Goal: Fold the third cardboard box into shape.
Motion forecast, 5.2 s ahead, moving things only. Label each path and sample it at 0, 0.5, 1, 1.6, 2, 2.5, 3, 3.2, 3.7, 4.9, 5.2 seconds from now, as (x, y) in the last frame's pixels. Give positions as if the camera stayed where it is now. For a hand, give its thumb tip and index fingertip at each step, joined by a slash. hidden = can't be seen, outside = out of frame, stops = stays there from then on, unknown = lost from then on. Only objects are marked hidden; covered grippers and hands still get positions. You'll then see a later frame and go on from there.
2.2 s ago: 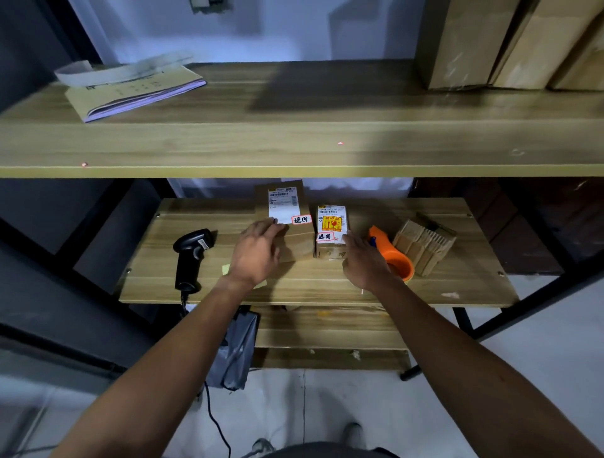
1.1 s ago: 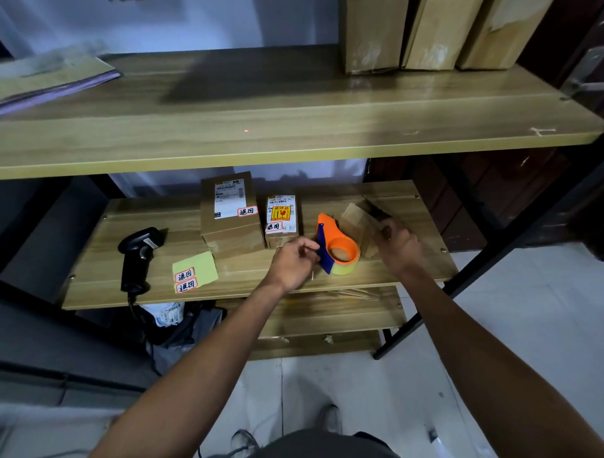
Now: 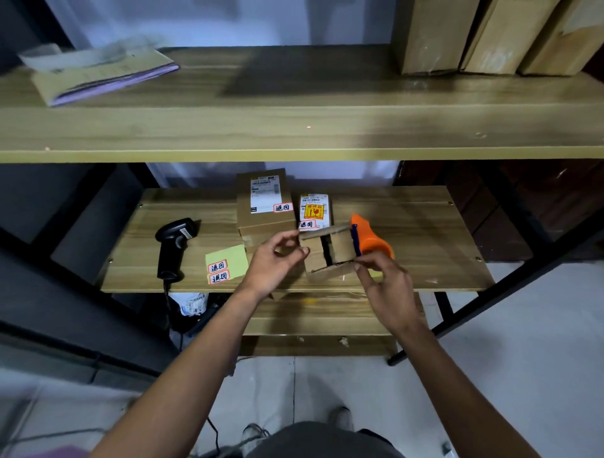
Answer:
small cardboard box with white barcode label: (329, 251) (285, 266) (284, 266) (285, 260) (286, 268) (299, 263) (297, 257) (295, 263) (290, 266) (299, 250) (298, 265)
left hand: (307, 248)/(303, 232) (254, 248)/(261, 247) (268, 259)/(270, 245) (285, 278)/(283, 247) (270, 265)/(272, 247) (259, 253)/(280, 257) (278, 264)/(281, 255) (281, 263)/(281, 251) (279, 254)/(282, 242) (283, 259)/(271, 247) (280, 263)/(277, 260)
right hand: (358, 269)/(358, 263) (311, 261)/(312, 260) (303, 255)/(308, 251) (305, 256)/(308, 253) (309, 259)/(309, 256) (300, 294)/(320, 249) (301, 289)/(316, 263) (307, 272)/(334, 251) (313, 252)/(314, 241) (314, 261)/(330, 243) (300, 272)/(320, 260)

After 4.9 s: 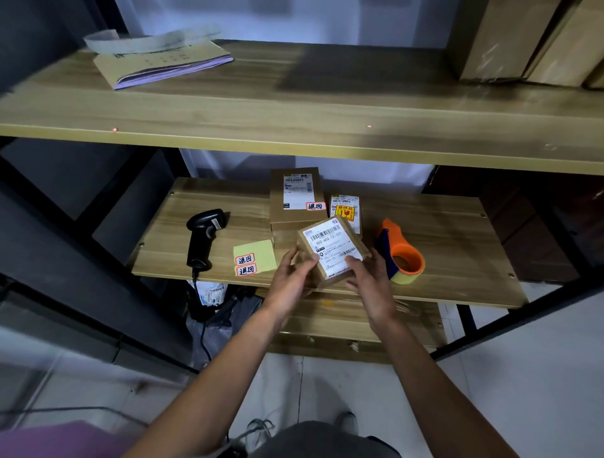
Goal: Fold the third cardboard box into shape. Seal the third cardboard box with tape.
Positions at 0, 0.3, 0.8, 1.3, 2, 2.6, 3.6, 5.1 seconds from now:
small cardboard box with white barcode label: (331, 250) (328, 265) (323, 260) (322, 261) (322, 269) (323, 272) (321, 258) (318, 261)
left hand: (317, 257)/(303, 245) (312, 261)/(306, 258) (319, 280)/(309, 245) (312, 270)/(307, 243) (304, 281)/(301, 254) (306, 284)/(301, 258) (328, 285)/(316, 281) (314, 295)/(306, 247)
right hand: (346, 262)/(362, 245) (331, 273)/(350, 262) (331, 267)/(355, 263) (328, 272)/(349, 258) (328, 289)/(343, 273) (328, 293)/(344, 274) (344, 283)/(341, 252) (376, 254)/(402, 252)

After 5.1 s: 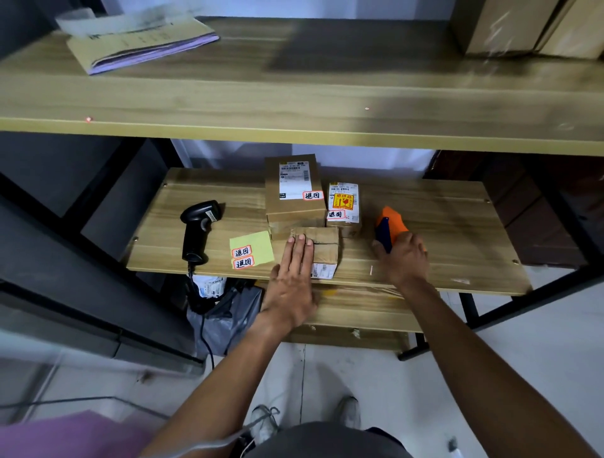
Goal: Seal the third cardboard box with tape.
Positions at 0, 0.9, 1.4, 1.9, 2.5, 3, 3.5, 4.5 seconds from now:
orange and blue tape dispenser: (392, 233) (406, 239) (376, 232) (362, 226) (350, 220) (357, 216) (378, 227) (367, 233)
left hand: (313, 288)/(303, 239) (318, 251)/(308, 215) (329, 195)/(342, 211) (316, 222)/(324, 220) (298, 210)/(308, 214) (301, 199)/(306, 209) (277, 214)/(279, 225) (287, 225)/(290, 229)
right hand: (376, 243)/(403, 241) (422, 247)/(418, 252) (389, 204)/(386, 233) (374, 194)/(374, 226) (364, 187)/(361, 217) (366, 180)/(369, 209) (376, 195)/(387, 213) (345, 221)/(391, 224)

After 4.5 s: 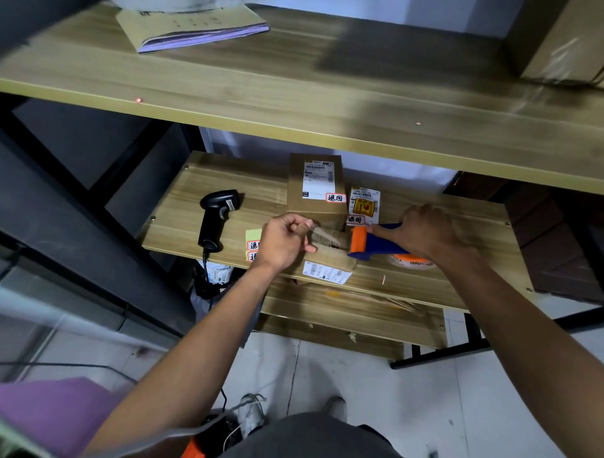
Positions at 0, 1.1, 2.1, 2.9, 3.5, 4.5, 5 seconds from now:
orange and blue tape dispenser: (389, 244) (386, 245) (385, 247) (394, 252) (382, 245) (398, 254) (411, 258)
left hand: (309, 225)/(312, 229) (301, 231)/(305, 237) (300, 242)/(305, 235) (316, 229)/(314, 249) (318, 251)/(332, 226) (343, 282)/(333, 225) (343, 283)/(335, 226)
right hand: (369, 230)/(414, 238) (367, 231)/(410, 237) (368, 233)/(411, 239) (371, 237)/(413, 238) (360, 227)/(397, 227) (382, 232)/(406, 247) (398, 240)/(421, 255)

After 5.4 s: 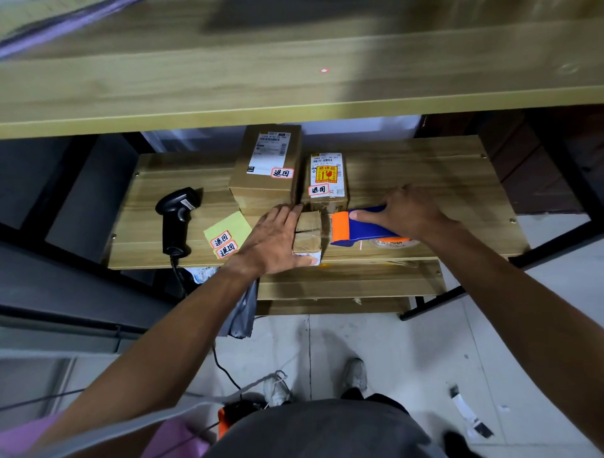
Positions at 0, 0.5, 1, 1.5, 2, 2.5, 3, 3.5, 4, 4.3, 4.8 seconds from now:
orange and blue tape dispenser: (371, 227) (353, 226) (355, 227) (394, 229) (393, 224) stops
left hand: (315, 259)/(298, 203) (317, 259)/(300, 204) (317, 258)/(299, 205) (318, 258)/(296, 197) (316, 258)/(297, 209) (313, 262)/(297, 206) (275, 223)/(262, 216) (270, 238)/(263, 225) (284, 236)/(265, 223) (284, 232)/(267, 220) (287, 223)/(285, 228)
right hand: (351, 215)/(386, 222) (331, 213)/(375, 219) (336, 214)/(377, 229) (390, 235)/(413, 230) (398, 233)/(411, 229) (342, 238)/(347, 214) (309, 234)/(324, 206) (311, 248)/(326, 229) (292, 245)/(322, 243) (296, 235)/(321, 251) (307, 228)/(311, 244)

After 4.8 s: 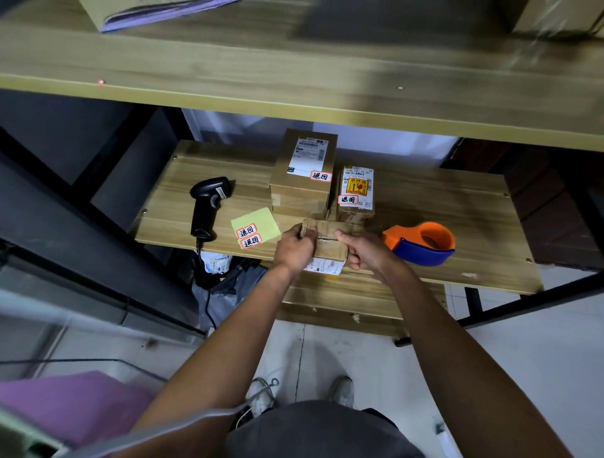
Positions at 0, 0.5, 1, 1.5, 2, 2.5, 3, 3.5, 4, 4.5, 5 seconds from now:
left hand: (318, 225)/(312, 230) (325, 226)/(310, 236) (304, 219)/(316, 231) (307, 239)/(298, 227) (303, 248)/(299, 232) (305, 235)/(303, 225) (306, 236)/(302, 227) (298, 232)/(311, 235) (298, 232)/(311, 242) stops
right hand: (335, 233)/(337, 248) (327, 229)/(340, 251) (342, 227)/(343, 253) (340, 230)/(350, 234) (342, 242)/(339, 259) (344, 265)/(342, 231) (327, 266)/(329, 233) (318, 269)/(314, 230) (318, 263)/(309, 229) (338, 248)/(350, 235) (339, 240)/(349, 231)

